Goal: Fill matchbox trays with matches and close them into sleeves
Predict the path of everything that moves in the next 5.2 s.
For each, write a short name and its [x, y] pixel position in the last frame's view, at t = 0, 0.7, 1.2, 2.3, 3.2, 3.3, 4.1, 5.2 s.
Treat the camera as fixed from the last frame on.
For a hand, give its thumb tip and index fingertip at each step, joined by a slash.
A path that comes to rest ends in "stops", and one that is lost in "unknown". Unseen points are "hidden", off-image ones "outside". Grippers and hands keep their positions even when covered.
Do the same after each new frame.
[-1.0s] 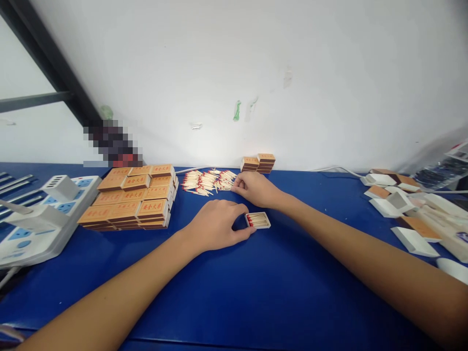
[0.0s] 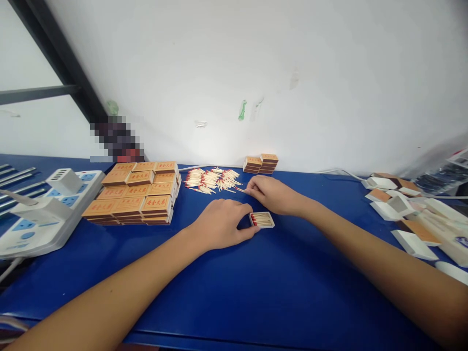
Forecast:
red-tipped match: [241, 190] [255, 209] hidden hidden hidden hidden hidden hidden
red-tipped match: hidden hidden [237, 183] [257, 209] hidden hidden hidden hidden
red-tipped match: hidden hidden hidden [251, 195] [233, 192] [231, 192] [258, 204] hidden
left hand: [256, 228]/[250, 220] [252, 221]/[247, 213] [254, 224]/[248, 215] [253, 221]/[248, 214] [257, 229]/[248, 221] [257, 228]/[249, 220] [257, 217]/[255, 198] [248, 204]/[250, 200]
right hand: [246, 190]/[250, 196] [263, 207]/[266, 213] [240, 184]/[243, 188] [265, 211]/[270, 216] [231, 191]/[236, 194] [234, 192]/[239, 196] [272, 207]/[275, 216] [269, 211]/[268, 218]

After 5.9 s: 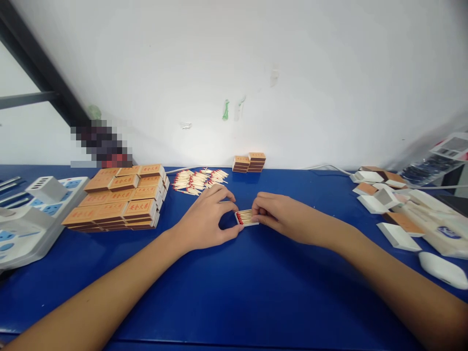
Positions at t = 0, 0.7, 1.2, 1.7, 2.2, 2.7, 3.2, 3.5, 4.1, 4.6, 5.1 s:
white matchbox tray: [247, 218] [248, 219] [248, 218] [247, 218] [244, 214] [243, 212] [243, 209] [242, 204] [244, 201] stops
orange matchbox sleeve: [257, 156] [257, 156] [257, 156] [257, 156] [256, 156] [261, 150] [269, 201] [264, 202] [267, 198] stops
left hand: [242, 226]/[241, 217] [243, 226]/[241, 216] [243, 225]/[242, 215] [241, 225]/[241, 215] [240, 222]/[238, 215] [238, 220]/[238, 213] [237, 214]/[238, 206] [236, 212]/[235, 205] [238, 209]/[240, 200] [237, 209]/[239, 199] [241, 206]/[238, 193]
right hand: [256, 215]/[260, 221] [274, 193]/[269, 196] [368, 182]/[376, 188] [352, 176]/[365, 182] [259, 162]/[258, 153] [263, 155]/[259, 154] [273, 210]/[267, 195] [271, 209]/[264, 198] [271, 207]/[267, 194] [270, 208]/[267, 195] [272, 206]/[269, 190]

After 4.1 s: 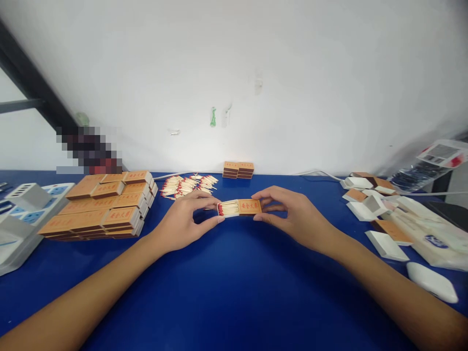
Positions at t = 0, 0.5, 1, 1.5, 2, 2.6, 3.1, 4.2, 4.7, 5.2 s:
orange matchbox sleeve: [250, 207] [250, 207] [248, 205] [242, 211] [236, 234] [194, 191] [104, 181] [109, 178] stops
left hand: [222, 218]/[225, 208] [221, 217]/[224, 207] [224, 214]/[223, 201] [231, 226]/[230, 209] [237, 258]/[232, 223] [184, 198]/[189, 185] [120, 189]/[121, 178] [134, 181]/[129, 165] [183, 191]/[184, 184] [222, 218]/[226, 215]
right hand: [254, 216]/[252, 202] [253, 217]/[252, 203] [254, 216]/[254, 198] [246, 220]/[236, 197] [238, 242]/[232, 199] [249, 222]/[244, 184] [250, 218]/[241, 186] [247, 220]/[238, 198] [278, 191]/[274, 192] [331, 218]/[349, 220]

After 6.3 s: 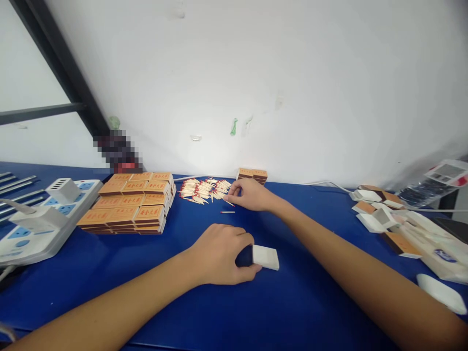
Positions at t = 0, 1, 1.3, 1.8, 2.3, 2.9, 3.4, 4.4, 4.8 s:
white matchbox tray: [265, 257] [261, 248] [257, 247] [234, 212] [250, 235] [249, 239] [258, 238] stops
red-tipped match: [228, 212] [228, 212] [226, 212] [238, 205] hidden hidden hidden hidden hidden
small bunch of red-tipped matches: hidden hidden hidden hidden hidden [224, 198] [260, 216] stops
left hand: [259, 267]/[249, 252] [255, 260]/[245, 247] [250, 258]/[239, 247] [229, 219]/[222, 214] [242, 244]/[233, 236] [244, 249]/[235, 239] [247, 247]/[243, 236] stops
right hand: [227, 200]/[232, 201] [230, 206]/[230, 207] [230, 212]/[232, 213] [242, 203]/[244, 206] [229, 197]/[232, 201] [225, 199]/[231, 202] [266, 215]/[269, 216] [272, 218]/[275, 225] [269, 223]/[271, 229]

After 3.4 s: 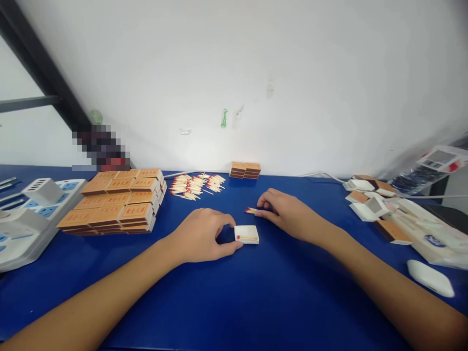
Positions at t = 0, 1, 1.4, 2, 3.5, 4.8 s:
white matchbox tray: [246, 234] [247, 237] [246, 235] [241, 224] [243, 228] [244, 228]
small bunch of red-tipped matches: [252, 211] [254, 212] [253, 211] [255, 211] [242, 224] hidden
left hand: [238, 243]/[234, 232] [238, 245]/[235, 234] [237, 244]/[236, 232] [234, 232]/[227, 222] [236, 238]/[230, 224] [237, 239]/[232, 226]
right hand: [257, 209]/[261, 210] [263, 212]/[266, 219] [260, 218]/[262, 223] [263, 206]/[263, 212] [253, 220]/[253, 224] [261, 201]/[264, 204]

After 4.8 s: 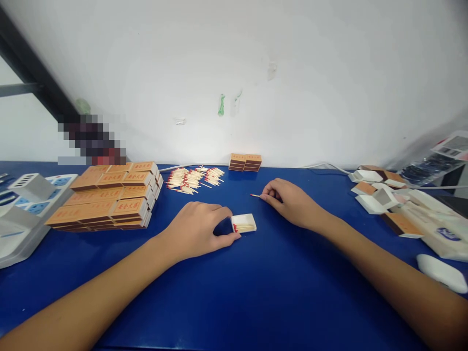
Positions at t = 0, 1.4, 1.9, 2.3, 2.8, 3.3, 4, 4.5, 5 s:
white matchbox tray: [244, 223] [232, 211] [220, 204] [217, 198] stops
red-tipped match: [257, 196] [230, 207] hidden hidden hidden hidden hidden hidden hidden
left hand: [237, 235]/[232, 221] [226, 217]/[220, 211] [212, 210]/[207, 206] [211, 205]/[205, 202] stops
right hand: [262, 195]/[265, 198] [239, 204]/[242, 209] [215, 184]/[219, 187] [223, 183]/[226, 186] [226, 183]/[229, 188] [222, 186]/[227, 191] [221, 186]/[223, 189] [219, 183]/[219, 185] [218, 183]/[219, 184]

